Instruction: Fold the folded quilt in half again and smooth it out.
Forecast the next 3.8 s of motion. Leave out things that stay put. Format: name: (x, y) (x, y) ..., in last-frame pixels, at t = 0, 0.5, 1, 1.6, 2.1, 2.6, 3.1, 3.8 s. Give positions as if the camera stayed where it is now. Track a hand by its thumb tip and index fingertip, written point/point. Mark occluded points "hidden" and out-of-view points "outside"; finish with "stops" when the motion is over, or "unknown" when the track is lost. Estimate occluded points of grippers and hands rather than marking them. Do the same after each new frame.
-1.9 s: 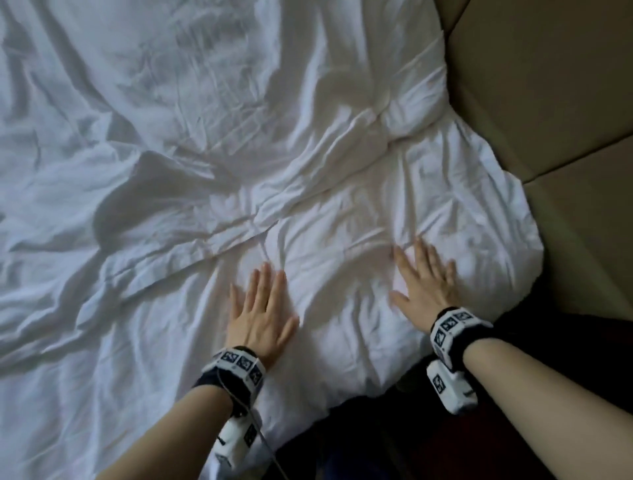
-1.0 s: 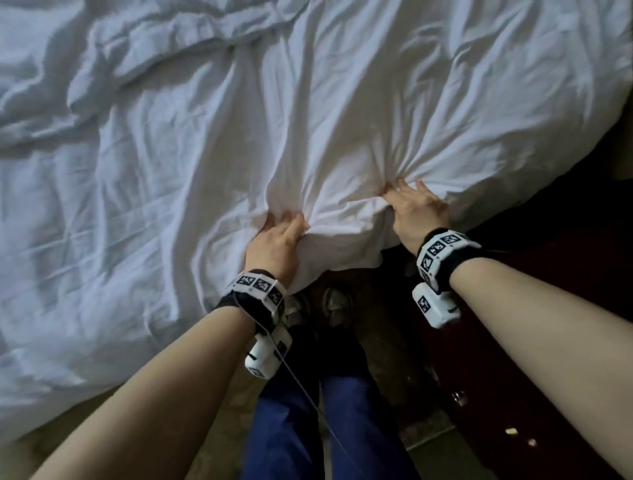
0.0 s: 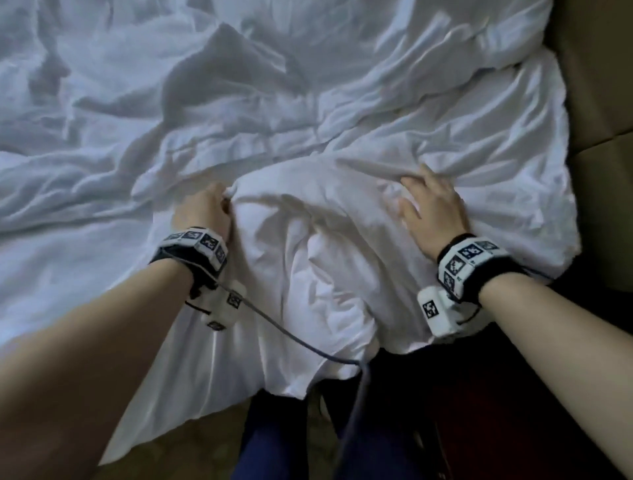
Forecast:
white quilt: (237, 139) (351, 168) (394, 185) (399, 202) (337, 211) (283, 237) (230, 248) (217, 266)
left hand: (225, 191)/(222, 202) (450, 303)/(494, 264) (437, 288)/(457, 254) (483, 291)/(465, 278) (431, 277)/(433, 276) (421, 327)/(399, 280) (332, 308)/(331, 289) (354, 354)/(305, 304)
right hand: (401, 202)/(400, 185) (491, 283)/(525, 248) (485, 288)/(499, 281) (517, 315)/(503, 299) (514, 332)/(479, 296) (469, 272)/(448, 249) (454, 207)/(428, 161) (389, 260)/(387, 253)

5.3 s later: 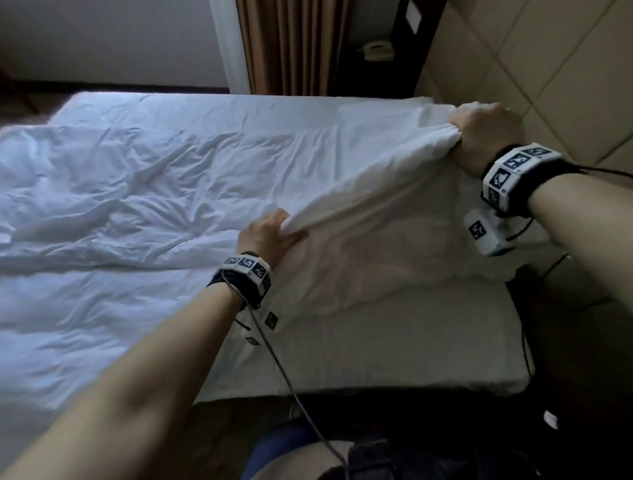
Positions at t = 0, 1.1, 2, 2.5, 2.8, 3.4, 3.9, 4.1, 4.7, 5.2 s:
white quilt: (218, 208) (253, 196) (321, 162) (365, 170) (385, 172) (395, 136) (245, 256) (245, 256) (245, 256) (131, 244)
left hand: (304, 232)/(285, 229) (263, 283)/(261, 283) (319, 132)/(314, 104) (371, 157)/(373, 127) (377, 167)/(370, 151) (392, 90)/(386, 55) (313, 154)/(305, 127) (271, 174)/(260, 151) (161, 258)/(141, 234) (163, 297)/(139, 283)
right hand: (446, 135)/(457, 140) (437, 192)/(434, 188) (437, 137)/(437, 112) (413, 173)/(428, 136) (440, 169)/(446, 142) (480, 70)/(481, 47) (398, 126)/(391, 107) (354, 136)/(345, 121) (185, 256)/(150, 225) (159, 284)/(142, 271)

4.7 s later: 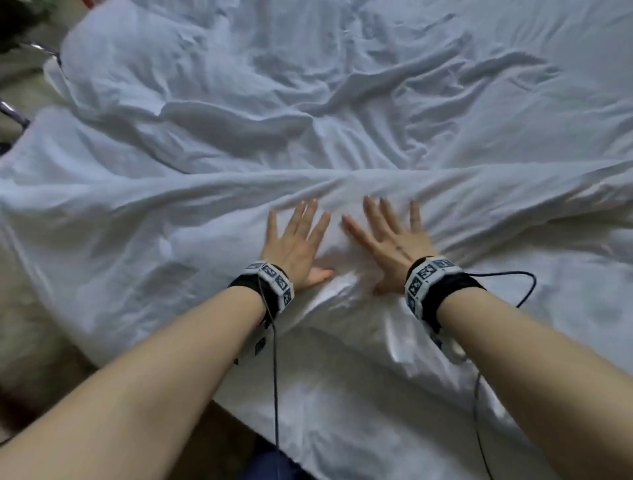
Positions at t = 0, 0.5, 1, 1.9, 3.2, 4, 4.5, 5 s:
white quilt: (366, 188) (299, 204) (278, 227) (210, 197) (214, 113) (188, 113) (222, 76) (222, 76)
left hand: (337, 270)/(324, 209) (311, 326)/(286, 270) (217, 345)/(206, 291) (99, 278)/(117, 257) (119, 206)/(127, 142) outside outside outside
right hand: (372, 291)/(349, 212) (312, 293)/(296, 254) (322, 291)/(299, 259) (197, 258)/(191, 253) (214, 170)/(146, 135) outside outside outside

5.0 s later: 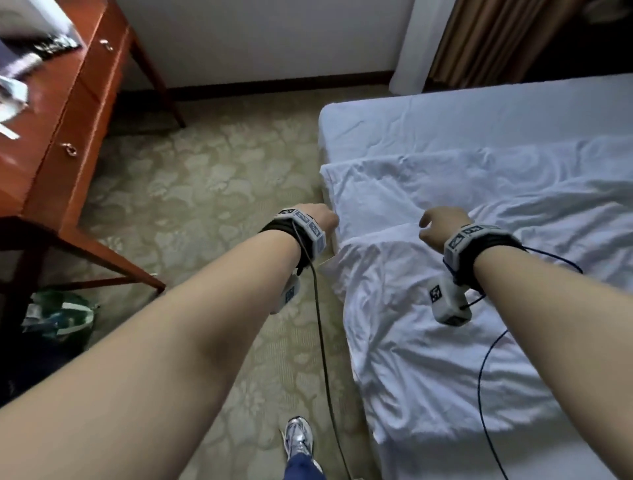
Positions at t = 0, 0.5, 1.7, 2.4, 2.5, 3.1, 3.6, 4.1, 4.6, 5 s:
white quilt: (534, 267) (534, 267) (450, 278) (435, 228) (432, 236) (512, 213) (512, 213) (512, 213) (542, 209) (544, 195)
left hand: (316, 236)/(322, 233) (388, 218)/(388, 218) (416, 223)/(416, 232) (396, 149)/(397, 154) (393, 155)/(395, 160) (444, 110)/(452, 121) (469, 151)/(478, 161) (504, 176)/(531, 180) (552, 178)/(570, 185) (567, 163)/(565, 172)
right hand: (427, 232)/(425, 229) (421, 255)/(434, 258) (376, 228)/(383, 232) (359, 153)/(365, 158) (356, 160)/(364, 166) (397, 132)/(409, 142) (428, 157)/(448, 166) (448, 175)/(481, 181) (442, 185)/(462, 196) (450, 168)/(473, 178)

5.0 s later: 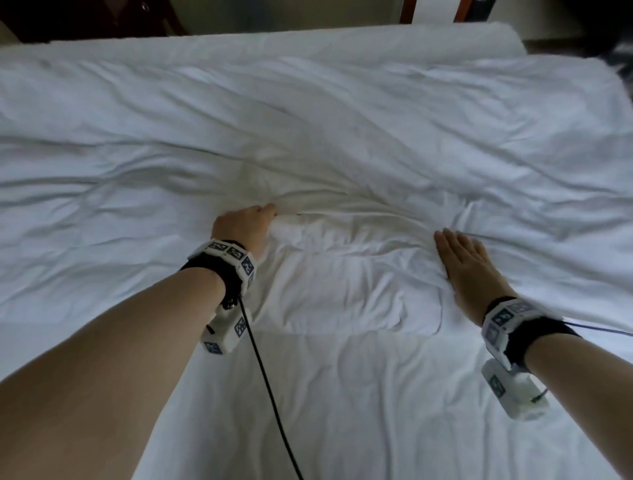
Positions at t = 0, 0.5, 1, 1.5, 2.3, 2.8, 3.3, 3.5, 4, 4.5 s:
white quilt: (326, 188) (304, 205) (255, 161) (255, 161) (92, 207) (117, 210) (107, 223) (62, 231) outside outside
left hand: (258, 228)/(270, 215) (202, 283)/(216, 265) (164, 377)/(167, 318) outside (30, 268)/(8, 218) (61, 244)/(51, 231) (33, 253)/(34, 249) outside outside outside
right hand: (463, 279)/(442, 231) (477, 315)/(446, 261) (413, 390)/(394, 332) (140, 359)/(104, 309) (123, 283)/(124, 238) (144, 268)/(142, 237) (143, 265)/(138, 236) (113, 285)/(119, 263) (47, 345)/(54, 308) outside

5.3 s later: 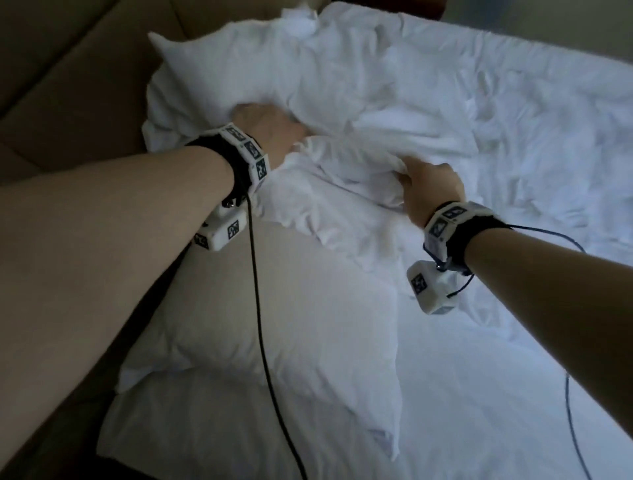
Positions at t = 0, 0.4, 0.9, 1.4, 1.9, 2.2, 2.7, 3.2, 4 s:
white quilt: (435, 158) (432, 131) (423, 154) (442, 152) (487, 196) (507, 216) stops
left hand: (296, 145)/(296, 131) (251, 49)/(243, 42) (211, 202)/(236, 132) (250, 137)/(221, 125) unknown
right hand: (397, 169)/(399, 163) (345, 159)/(348, 158) (322, 259)/(334, 185) (382, 212)/(362, 193) (436, 282)/(414, 269) (517, 282)/(534, 246) (546, 300)/(561, 267) (532, 308)/(546, 271) (252, 222)/(252, 163)

